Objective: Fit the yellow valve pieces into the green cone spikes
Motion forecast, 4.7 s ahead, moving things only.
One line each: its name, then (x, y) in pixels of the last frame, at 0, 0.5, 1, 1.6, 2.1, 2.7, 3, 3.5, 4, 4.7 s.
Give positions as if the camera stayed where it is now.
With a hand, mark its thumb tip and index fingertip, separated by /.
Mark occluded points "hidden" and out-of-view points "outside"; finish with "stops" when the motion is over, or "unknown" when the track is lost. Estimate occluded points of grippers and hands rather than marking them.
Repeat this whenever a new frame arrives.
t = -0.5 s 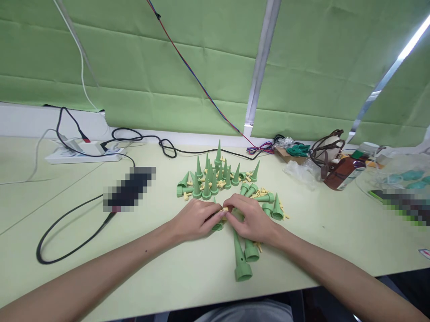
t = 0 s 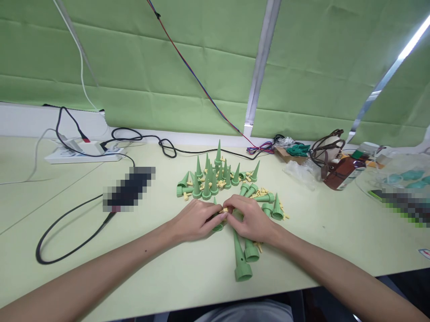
green cone spike: (217, 220) (218, 209) (216, 206) (215, 204) (215, 202) (214, 201) (212, 200) (213, 200) stops
small yellow valve piece: (225, 210) (227, 207) (230, 202) (226, 201) (224, 202) (225, 203) (224, 202) (223, 203) (225, 204) (226, 206)
left hand: (224, 214)/(219, 221) (224, 213)/(226, 211) (221, 209)/(222, 204) (217, 204)/(221, 199) (215, 204)/(223, 201) (215, 203)/(222, 199) (214, 203)/(221, 198) (215, 204)/(222, 199) (217, 205)/(223, 202) (218, 205)/(224, 203)
right hand: (229, 214)/(224, 214) (229, 211)/(226, 211) (231, 202)/(230, 206) (230, 200)/(226, 205) (229, 203)/(225, 207) (232, 203)/(225, 205) (231, 204)/(225, 206) (229, 204)/(226, 209) (226, 205)/(224, 208) (226, 206)/(222, 209)

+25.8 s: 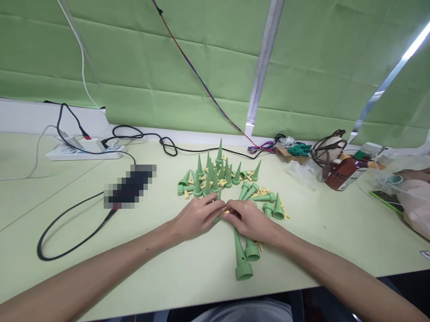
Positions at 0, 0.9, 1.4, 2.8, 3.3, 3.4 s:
right hand: (226, 213)/(232, 219) (226, 214)/(230, 220) (226, 213)/(229, 221) (225, 213)/(228, 220) (225, 204)/(223, 197) (228, 202)/(224, 196)

